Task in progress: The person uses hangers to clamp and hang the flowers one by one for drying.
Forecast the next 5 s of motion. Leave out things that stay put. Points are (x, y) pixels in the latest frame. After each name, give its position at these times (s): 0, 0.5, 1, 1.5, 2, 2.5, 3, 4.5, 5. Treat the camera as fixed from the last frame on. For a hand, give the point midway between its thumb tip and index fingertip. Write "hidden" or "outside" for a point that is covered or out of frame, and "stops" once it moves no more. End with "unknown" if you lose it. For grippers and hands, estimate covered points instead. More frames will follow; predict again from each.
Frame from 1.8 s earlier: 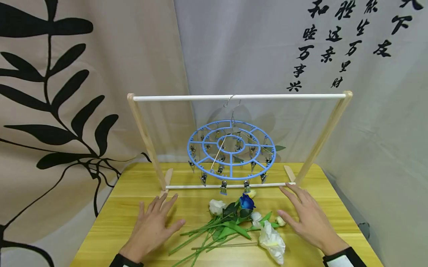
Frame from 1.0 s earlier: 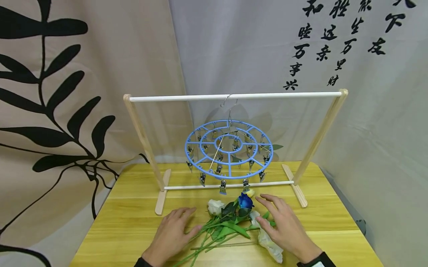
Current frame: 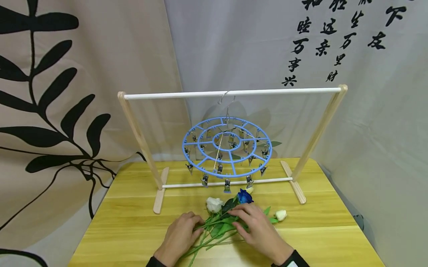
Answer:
blue rose with dark leaves: (230, 205) (230, 205) (229, 201) (236, 200) (243, 200) (259, 206) (233, 210) (236, 205) (232, 203)
left hand: (202, 228) (201, 226) (197, 219) (202, 218) (205, 218) (210, 216) (208, 206) (231, 185) (227, 183)
right hand: (228, 219) (225, 221) (229, 214) (223, 214) (223, 217) (226, 218) (233, 215) (242, 197) (242, 192)

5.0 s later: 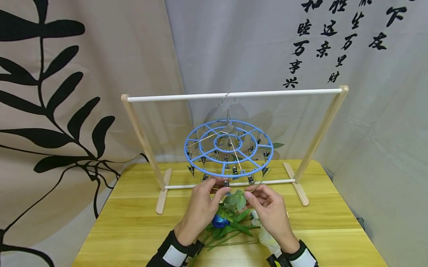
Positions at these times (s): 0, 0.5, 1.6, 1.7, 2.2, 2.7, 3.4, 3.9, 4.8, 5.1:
blue rose with dark leaves: (233, 203) (231, 207) (225, 206) (225, 206) (223, 205) (222, 205) (220, 200) (221, 197) (221, 190) (217, 191)
left hand: (228, 184) (224, 184) (222, 186) (223, 186) (223, 185) (222, 186) (220, 186) (220, 185) (218, 183) (215, 181)
right hand: (243, 193) (241, 192) (235, 190) (235, 190) (235, 190) (234, 190) (231, 190) (230, 189) (233, 194) (235, 196)

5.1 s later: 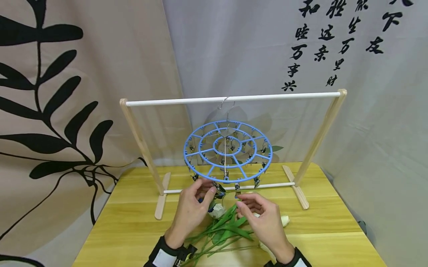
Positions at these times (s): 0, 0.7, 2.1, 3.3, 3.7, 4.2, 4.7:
blue rose with dark leaves: (217, 195) (201, 194) (190, 178) (193, 185) stops
pale blue-white tulip: hidden hidden (255, 217) (251, 218) (253, 215) (233, 214) (234, 213)
left hand: (214, 186) (202, 179) (181, 167) (202, 210) (190, 203) (203, 211) (227, 217)
right hand: (235, 201) (240, 203) (224, 223) (213, 229) (220, 220) (233, 210) (240, 206)

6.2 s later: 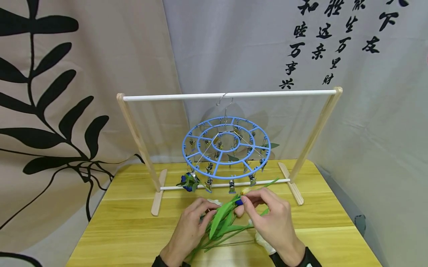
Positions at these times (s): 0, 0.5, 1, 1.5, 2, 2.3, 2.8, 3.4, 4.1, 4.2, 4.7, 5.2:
pale blue-white tulip: (226, 208) (223, 211) (221, 209) (219, 208) (221, 205) (220, 203) (221, 201) (221, 200) (222, 202) (223, 202) (220, 202) (213, 199)
left hand: (216, 210) (215, 210) (213, 209) (210, 208) (212, 204) (212, 201) (213, 200) (212, 201) (212, 202) (212, 202) (211, 203) (205, 200)
right hand: (240, 199) (227, 186) (226, 187) (231, 184) (231, 183) (232, 183) (231, 183) (227, 185) (229, 187) (230, 187) (241, 193) (241, 199)

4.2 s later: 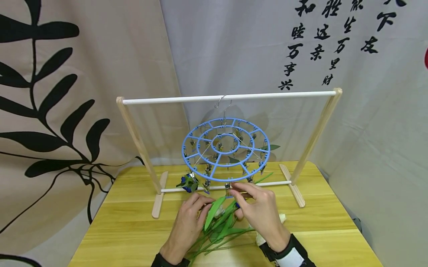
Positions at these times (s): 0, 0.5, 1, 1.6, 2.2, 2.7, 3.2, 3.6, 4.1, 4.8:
pale blue-white tulip: (218, 204) (215, 204) (208, 201) (202, 197) (185, 190) (185, 177) stops
left hand: (211, 204) (210, 205) (204, 202) (196, 194) (185, 185) (175, 186) (193, 217) (204, 238) (202, 237) (202, 228)
right hand: (229, 189) (239, 195) (239, 201) (239, 206) (240, 210) (242, 212) (243, 217) (235, 223) (228, 227) (220, 226)

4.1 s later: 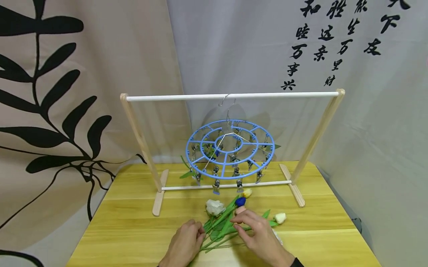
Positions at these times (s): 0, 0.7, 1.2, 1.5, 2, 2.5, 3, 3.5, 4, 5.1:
dark blue tulip: (222, 218) (226, 220) (224, 216) (229, 212) (243, 198) (248, 207) (246, 207) (241, 205) (234, 205) (225, 204)
left hand: (203, 235) (203, 227) (215, 221) (217, 220) (207, 202) (216, 190) (220, 186) (220, 184) stops
right hand: (230, 225) (221, 224) (218, 222) (227, 216) (242, 204) (243, 201) (246, 198) (245, 195) (241, 193) (232, 195)

